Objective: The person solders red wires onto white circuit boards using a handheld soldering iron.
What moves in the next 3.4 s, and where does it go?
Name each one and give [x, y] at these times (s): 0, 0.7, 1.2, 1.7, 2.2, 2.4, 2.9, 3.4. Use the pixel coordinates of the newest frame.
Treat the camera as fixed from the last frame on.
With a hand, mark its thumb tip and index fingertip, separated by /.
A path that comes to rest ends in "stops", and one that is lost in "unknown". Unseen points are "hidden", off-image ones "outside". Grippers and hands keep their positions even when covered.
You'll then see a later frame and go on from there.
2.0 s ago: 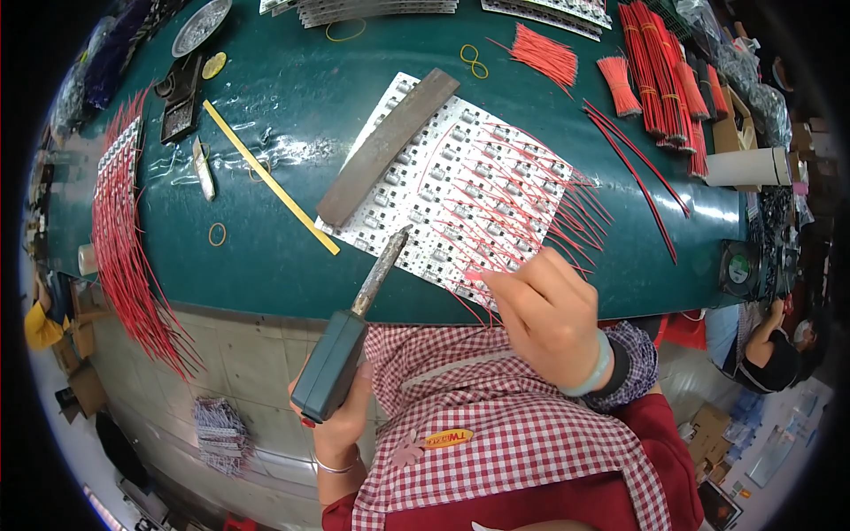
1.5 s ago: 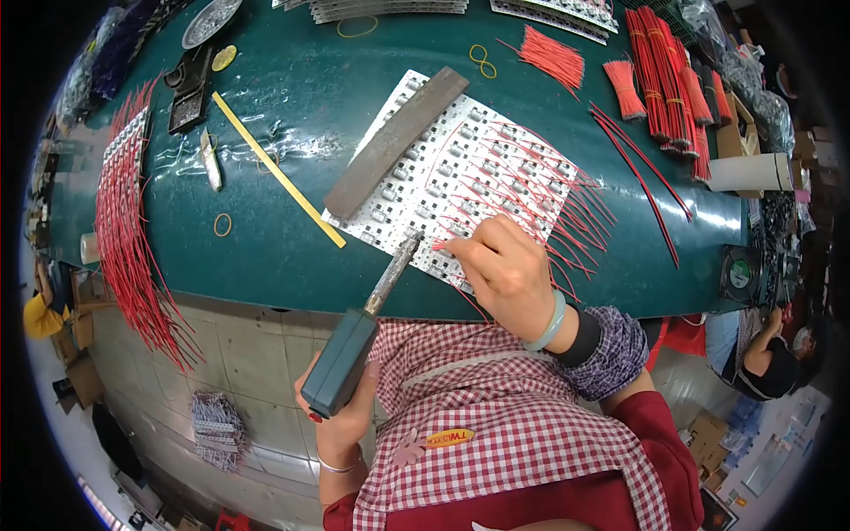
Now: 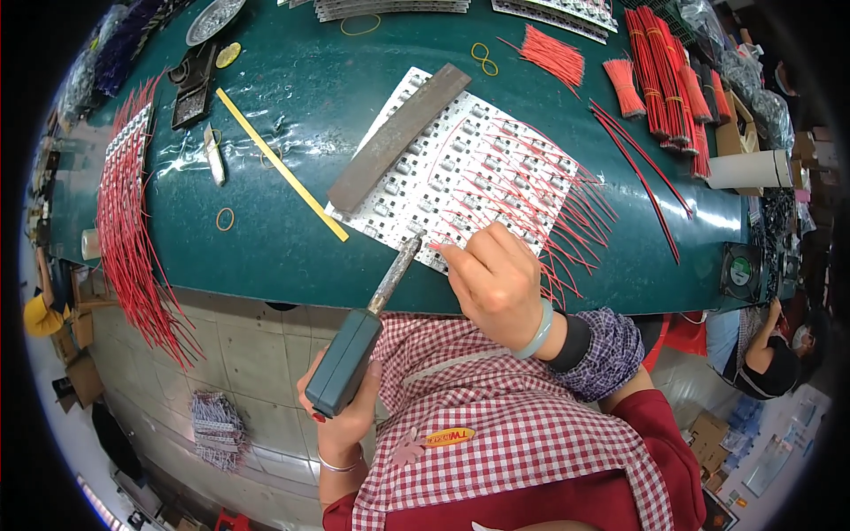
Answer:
left hand: [372, 363]/[357, 345] [372, 364]/[365, 352] [370, 366]/[358, 353] [372, 363]/[361, 347] [369, 362]/[362, 350] [369, 363]/[360, 351] [368, 367]/[351, 347] [369, 375]/[353, 362]

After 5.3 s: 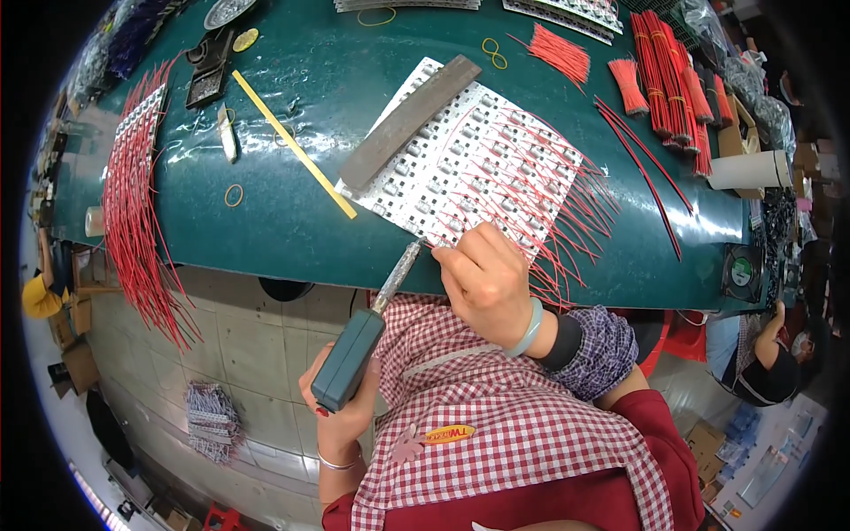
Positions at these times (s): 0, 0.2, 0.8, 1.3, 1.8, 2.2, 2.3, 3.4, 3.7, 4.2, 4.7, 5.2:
teal soldering gun: [357, 340] [357, 339] [340, 342] [332, 337] [336, 330] [337, 329] [336, 332] [325, 320] [314, 319] [352, 307] [334, 317] [340, 323]
small bunch of short red wires: [432, 248] [431, 249] [437, 259] [410, 238] [403, 231] [402, 231] [402, 231] [425, 256] [425, 256] hidden hidden hidden
left hand: [370, 363]/[360, 352] [370, 361]/[359, 350] [358, 365]/[340, 339] [352, 361]/[332, 334] [350, 355]/[335, 334] [354, 352]/[341, 335] [353, 353]/[341, 336] [349, 341]/[325, 315] [341, 340]/[318, 316] [374, 328]/[355, 312] [369, 342]/[345, 323] [361, 346]/[340, 321]
right hand: [446, 266]/[444, 256] [446, 265]/[443, 256] [459, 266]/[450, 259] [427, 253]/[419, 243] [421, 245]/[412, 236] [420, 246]/[411, 236] [419, 247]/[409, 238] [446, 158]/[447, 150] [440, 154]/[441, 145] [461, 152]/[457, 146] [443, 210]/[440, 204] [425, 224]/[426, 218]

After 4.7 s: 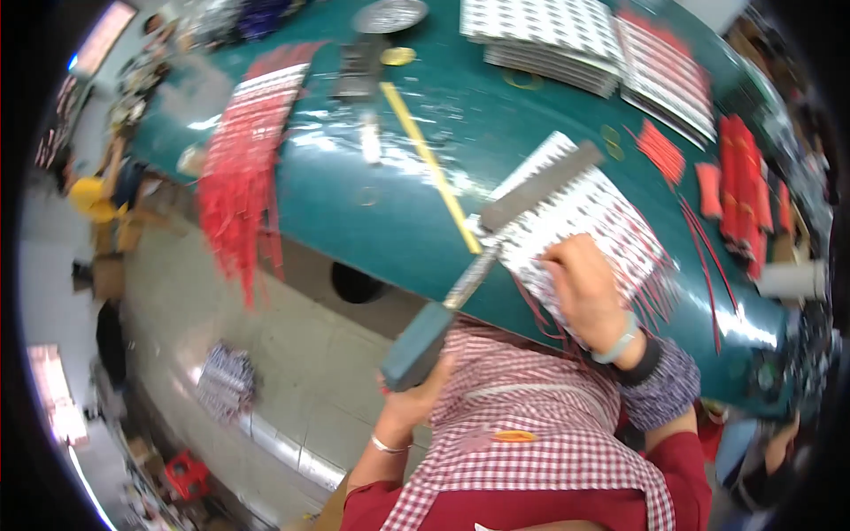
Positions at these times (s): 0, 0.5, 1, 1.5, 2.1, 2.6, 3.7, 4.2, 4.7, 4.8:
teal soldering gun: [428, 329] [427, 336] [430, 341] [409, 340] [418, 309] [484, 285] [448, 289] [497, 231] [515, 229] [519, 228]
small bunch of short red wires: hidden hidden hidden hidden [647, 146] [653, 147] [631, 163] [605, 191] stops
left hand: [451, 360]/[436, 338] [438, 362]/[429, 334] [440, 363]/[432, 345] [432, 364]/[423, 343] [447, 335]/[432, 310] [498, 320]/[488, 307] [471, 319]/[456, 291] [510, 272]/[498, 235] [529, 266]/[515, 239] [537, 263]/[522, 248]
right hand: [551, 267]/[552, 262] [531, 275]/[535, 270] [530, 274]/[532, 269] [531, 275]/[534, 269] [643, 170]/[651, 165] [657, 154]/[662, 155] [648, 186]/[651, 191] [617, 204]/[613, 193] stops

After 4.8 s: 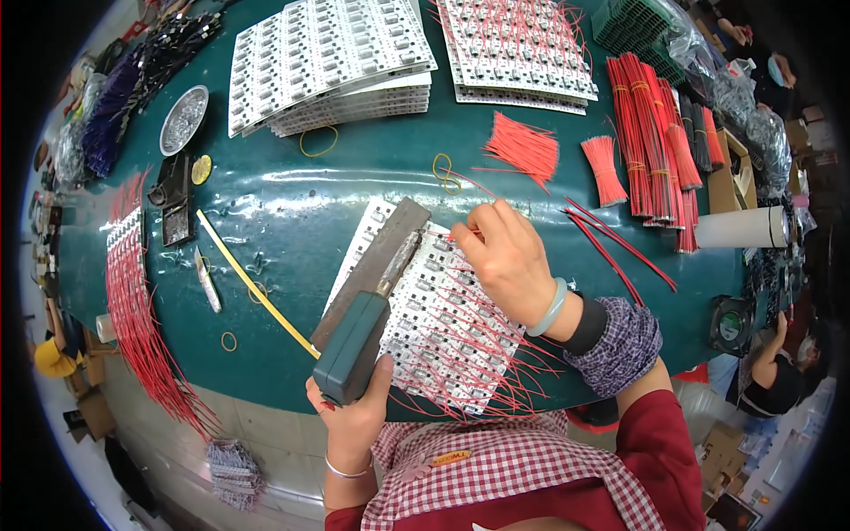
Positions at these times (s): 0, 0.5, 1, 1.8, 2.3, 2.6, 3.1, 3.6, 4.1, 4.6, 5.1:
teal soldering gun: [359, 329] [367, 326] [352, 332] [320, 352] [361, 332] [361, 329] [347, 339] [359, 330] [341, 341] [343, 348] [350, 345]
small bunch of short red wires: [452, 236] [448, 237] [448, 237] [450, 262] [427, 254] [429, 253] [428, 252] [426, 252] [427, 252] [428, 262] [424, 261]
left hand: [389, 359]/[369, 347] [389, 352]/[374, 343] [379, 364]/[357, 351] [355, 382]/[320, 351] [383, 359]/[365, 350] [382, 355]/[365, 346] [366, 366]/[348, 344] [382, 357]/[368, 349] [362, 368]/[345, 342] [365, 374]/[346, 348] [375, 373]/[360, 363]
right hand: [470, 250]/[466, 233] [466, 250]/[456, 231] [466, 250]/[456, 230] [473, 286]/[462, 259] [448, 274]/[439, 252] stops

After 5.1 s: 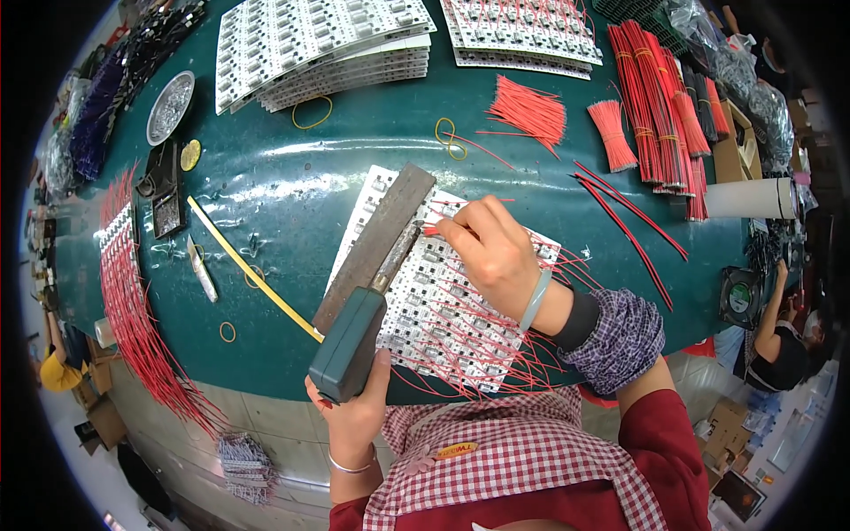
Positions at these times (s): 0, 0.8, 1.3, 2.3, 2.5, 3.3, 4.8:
teal soldering gun: [356, 325] [352, 330] [352, 329] [355, 333] [359, 331] [345, 342] [348, 346]
small bunch of short red wires: [432, 231] [433, 230] [431, 230] [424, 242] [424, 242] [427, 242] [421, 252]
left hand: [385, 354]/[367, 344] [381, 355]/[360, 342] [382, 356]/[367, 345] [381, 357]/[365, 348] [382, 357]/[367, 346] [368, 367]/[347, 342] [367, 373]/[354, 363]
right hand: [458, 248]/[446, 225] [458, 241]/[444, 224] [457, 245]/[445, 226] [451, 266]/[436, 240] [452, 267]/[437, 241] [452, 263]/[440, 241] [444, 265]/[434, 249]

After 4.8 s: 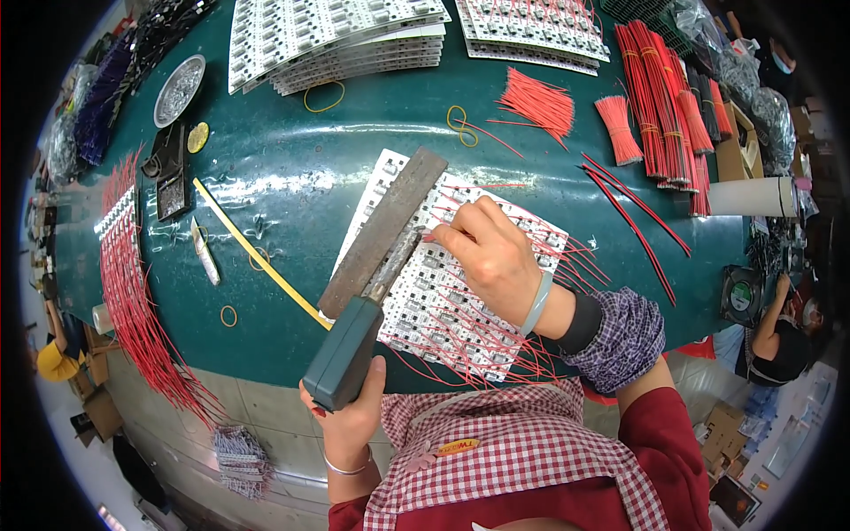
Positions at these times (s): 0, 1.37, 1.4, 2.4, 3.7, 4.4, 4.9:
teal soldering gun: [352, 333] [357, 335] [357, 335] [340, 348] [350, 350] stops
small bunch of short red wires: [429, 238] [425, 247] [425, 247] [423, 257] stops
left hand: [371, 361]/[358, 350] [381, 362]/[363, 355] [381, 362]/[363, 355] [363, 373]/[344, 351] [377, 374]/[358, 367] stops
right hand: [452, 252]/[442, 234] [453, 266]/[437, 246] [453, 266]/[437, 246] [443, 268]/[435, 258] [449, 272]/[438, 255] [446, 272]/[441, 257] [452, 263]/[431, 254]

